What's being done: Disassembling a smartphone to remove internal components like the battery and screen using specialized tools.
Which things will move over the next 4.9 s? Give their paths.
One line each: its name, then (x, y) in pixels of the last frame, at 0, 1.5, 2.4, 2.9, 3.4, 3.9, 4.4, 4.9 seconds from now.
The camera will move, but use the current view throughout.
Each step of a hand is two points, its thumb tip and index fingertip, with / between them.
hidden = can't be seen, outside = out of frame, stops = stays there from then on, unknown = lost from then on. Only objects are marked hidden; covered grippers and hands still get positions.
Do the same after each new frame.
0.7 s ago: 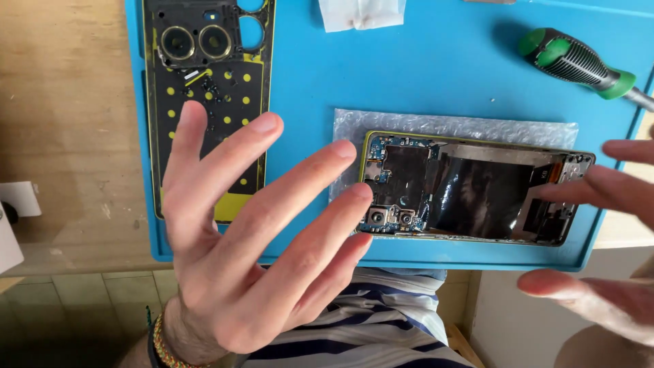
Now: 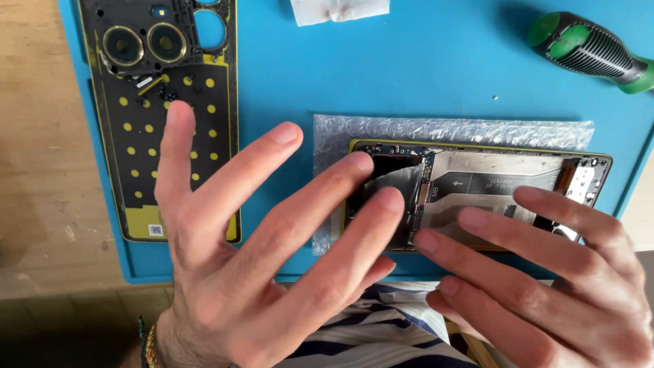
black graphite film flap: (390, 194) (360, 212) (335, 221) (342, 216) (339, 221) (331, 223) (327, 266) (349, 274)
left hand: (386, 262)/(392, 200) (364, 259)/(346, 202) (344, 273)/(333, 208) (354, 262)/(334, 205) (354, 258)/(332, 204) (348, 265)/(332, 205) (354, 275)/(331, 218) (365, 263)/(342, 223)
right hand: (441, 315)/(445, 284) (442, 187)/(491, 90) (452, 180)/(521, 64) (443, 188)/(495, 66) (443, 185)/(477, 79) (435, 173)/(415, 132) (423, 197)/(412, 138) (436, 162)/(413, 113)

